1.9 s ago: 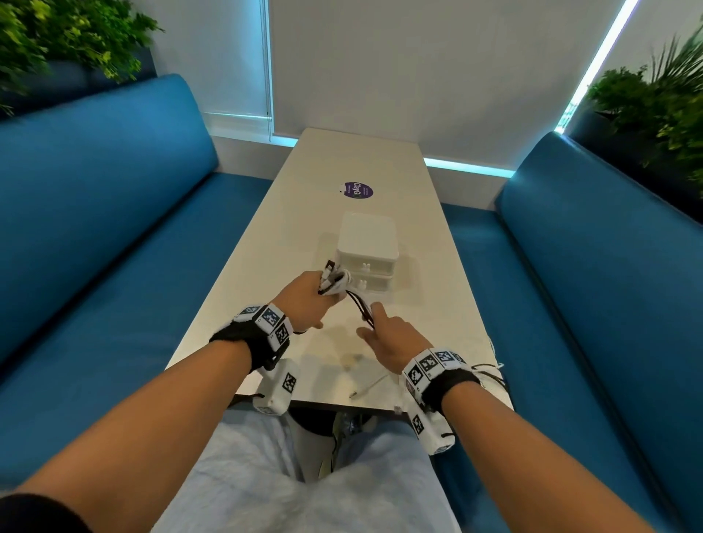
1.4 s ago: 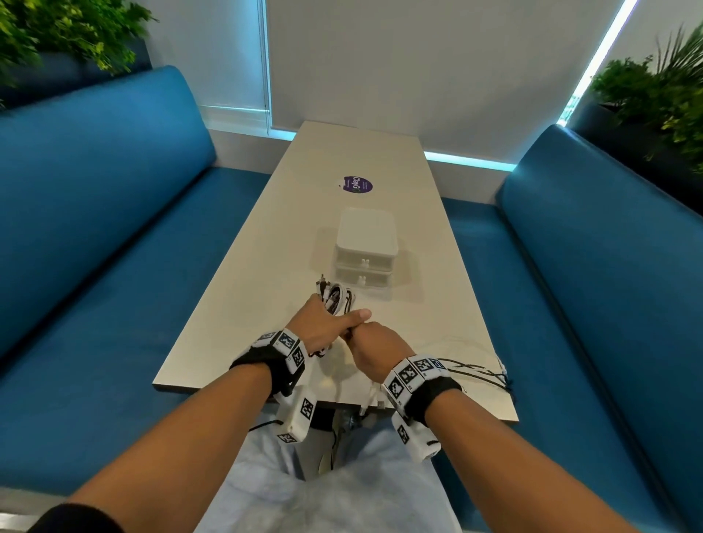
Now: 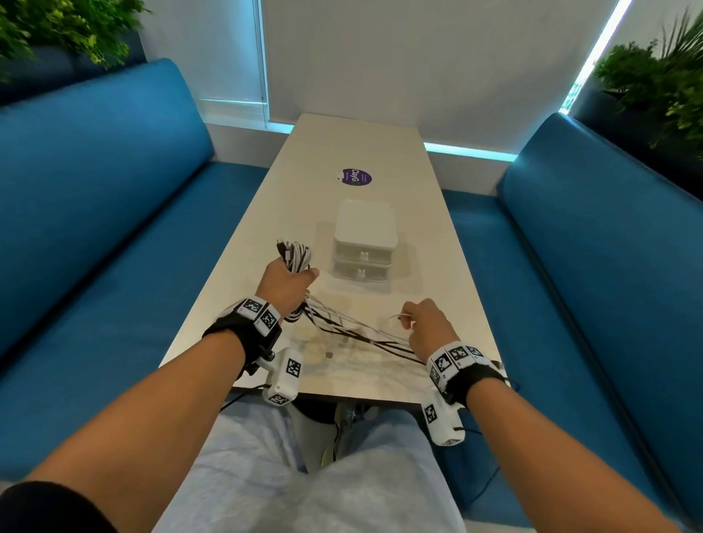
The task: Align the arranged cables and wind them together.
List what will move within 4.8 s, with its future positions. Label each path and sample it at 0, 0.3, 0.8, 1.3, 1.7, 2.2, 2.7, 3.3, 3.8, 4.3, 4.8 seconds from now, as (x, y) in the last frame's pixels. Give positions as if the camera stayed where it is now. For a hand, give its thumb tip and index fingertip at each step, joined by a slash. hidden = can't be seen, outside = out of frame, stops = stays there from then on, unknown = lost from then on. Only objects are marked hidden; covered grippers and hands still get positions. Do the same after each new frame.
bundle of black and white cables: (295, 269) (290, 267) (322, 272) (335, 268) (337, 270) (356, 314) (360, 322) (356, 311) (341, 298) (336, 283) (335, 281)
left hand: (314, 270)/(311, 269) (306, 270)/(300, 272) (336, 276)/(330, 274) (354, 264)/(347, 273) (353, 269)/(345, 275) (370, 348)/(355, 309) (347, 345)/(356, 323) (340, 319)/(343, 315) (344, 311)/(331, 300) (335, 296)/(324, 290) (341, 289)/(327, 294)
right hand: (423, 333)/(406, 330) (424, 322)/(434, 320) (373, 315)/(351, 296) (328, 327)/(329, 330) (346, 344)/(366, 342) (355, 337)/(370, 338) (367, 355)/(355, 320) (368, 346)/(380, 340) (411, 340)/(392, 322) (417, 332)/(403, 330) (378, 327)/(377, 319)

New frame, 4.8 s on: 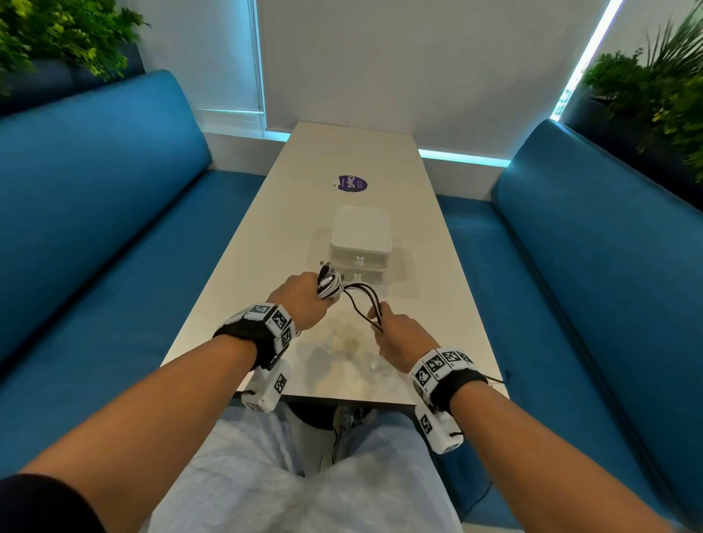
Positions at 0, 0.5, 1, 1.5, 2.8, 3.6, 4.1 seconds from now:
bundle of black and white cables: (332, 285) (341, 310) (351, 310) (351, 312) (336, 285) (350, 321) (349, 310)
left hand: (338, 293)/(323, 298) (347, 335)/(343, 323) (348, 340)/(359, 322) (354, 332)/(362, 319) (354, 290)/(342, 300) (355, 367)/(352, 323) (347, 335)/(345, 317)
right hand: (374, 329)/(373, 322) (354, 336)/(352, 332) (345, 355)/(351, 348) (344, 343)/(343, 338) (335, 346)/(338, 354) (350, 356)/(354, 355) (344, 330)/(346, 325)

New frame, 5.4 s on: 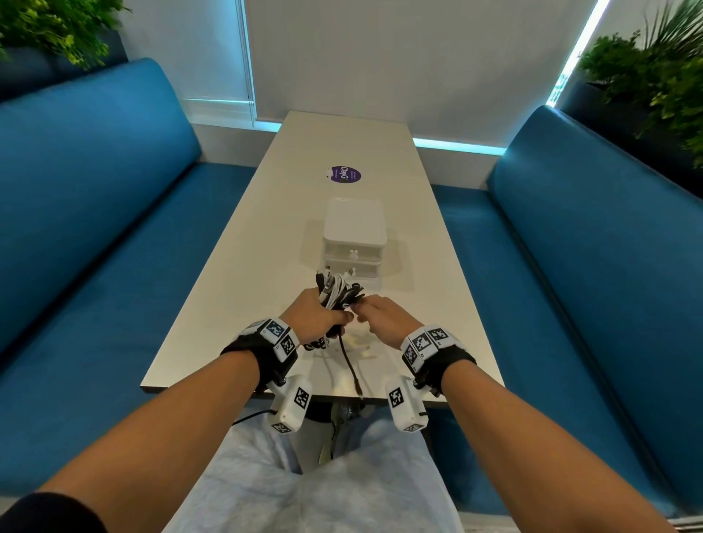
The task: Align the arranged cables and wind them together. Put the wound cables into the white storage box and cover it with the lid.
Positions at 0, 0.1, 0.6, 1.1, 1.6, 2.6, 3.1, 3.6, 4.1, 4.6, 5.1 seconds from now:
bundle of black and white cables: (336, 298) (335, 290) (338, 287) (350, 314) (348, 339) (350, 330) (352, 313) (351, 311) (362, 287) (350, 254) (349, 257)
left hand: (348, 318)/(346, 319) (347, 306)/(343, 309) (346, 305)/(343, 304) (344, 346)/(353, 321) (329, 338)/(337, 323) (339, 325)/(347, 311) (333, 323)/(335, 318) (341, 322)/(340, 322) (363, 310)/(357, 300) (344, 289)/(339, 296) (353, 284)/(340, 296)
right hand: (353, 305)/(352, 319) (348, 326)/(340, 318) (339, 346)/(344, 350) (346, 339)/(354, 347) (374, 290)/(369, 306) (335, 359)/(348, 345) (351, 336)/(359, 325) (360, 312)/(357, 309) (368, 290)/(368, 284) (364, 269)/(357, 249) (363, 273)/(359, 258)

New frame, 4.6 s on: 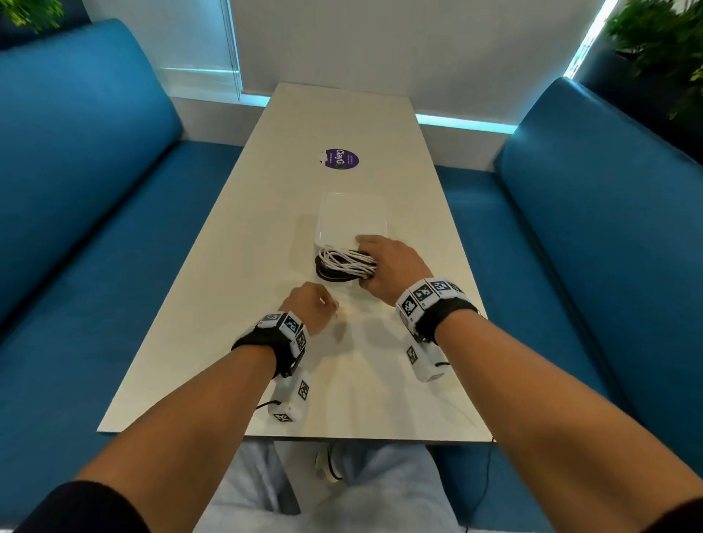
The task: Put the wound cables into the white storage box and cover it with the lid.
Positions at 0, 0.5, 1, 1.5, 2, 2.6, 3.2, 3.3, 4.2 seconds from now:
bundle of black and white cables: (346, 264) (344, 270) (342, 274) (344, 280) (358, 316) (345, 308) (340, 296) (340, 294) (345, 322)
white storage box with drawers: (353, 232) (353, 232) (353, 232) (354, 251) (355, 254) (349, 249) (348, 245) (349, 246) (353, 256)
clear plastic lower drawer: (351, 290) (353, 299) (348, 313) (351, 342) stops
left hand: (340, 302)/(334, 310) (350, 297)/(335, 310) (322, 288)/(306, 296) (331, 331)/(301, 295) (325, 298)/(324, 247) (346, 308)/(326, 257) (333, 306)/(326, 251) (336, 305)/(326, 250) (329, 304)/(324, 256)
right hand: (363, 282)/(355, 258) (361, 289)/(357, 270) (360, 293)/(352, 270) (369, 291)/(360, 277) (382, 328)/(388, 324) (343, 327)/(361, 336) (339, 306)/(364, 295) (336, 303)/(365, 291) (365, 306)/(373, 305)

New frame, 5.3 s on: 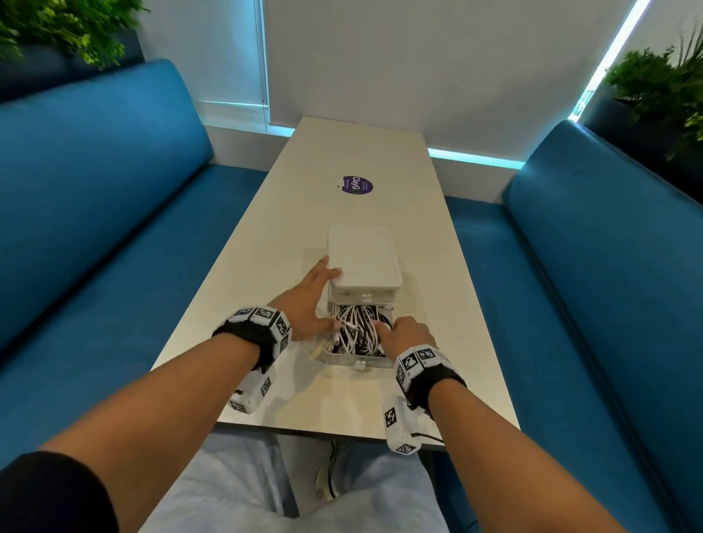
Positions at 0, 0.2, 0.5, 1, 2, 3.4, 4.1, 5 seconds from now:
clear plastic lower drawer: (358, 344) (358, 344) (358, 344) (358, 344) (361, 334) (358, 331) stops
left hand: (338, 321)/(340, 269) (339, 325)/(337, 273) (344, 318)/(348, 270) (353, 328)/(342, 277) (338, 306)/(342, 264) (334, 296)/(344, 265) (335, 297)/(356, 265) (342, 327)/(357, 273)
right hand: (376, 321)/(394, 342) (377, 320)/(396, 337) (378, 321)/(397, 336) (377, 320)/(394, 338) (359, 300)/(392, 314) (356, 309)/(390, 317) (366, 310)/(393, 306) (372, 335)/(387, 308)

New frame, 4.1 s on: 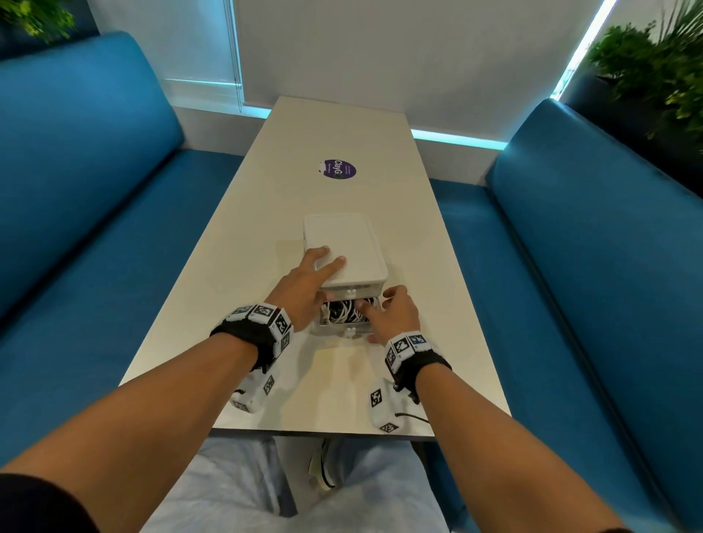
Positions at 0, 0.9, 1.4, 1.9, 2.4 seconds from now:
white storage box with drawers: (346, 262) (348, 270) stops
left hand: (320, 290)/(341, 256) (329, 321)/(343, 264) (325, 312)/(347, 267) (318, 311)/(347, 266) (315, 315)/(319, 296)
right hand: (353, 302)/(380, 296) (361, 328)/(375, 299) (369, 314)/(377, 305) (359, 323)/(375, 307) (377, 317)/(381, 310)

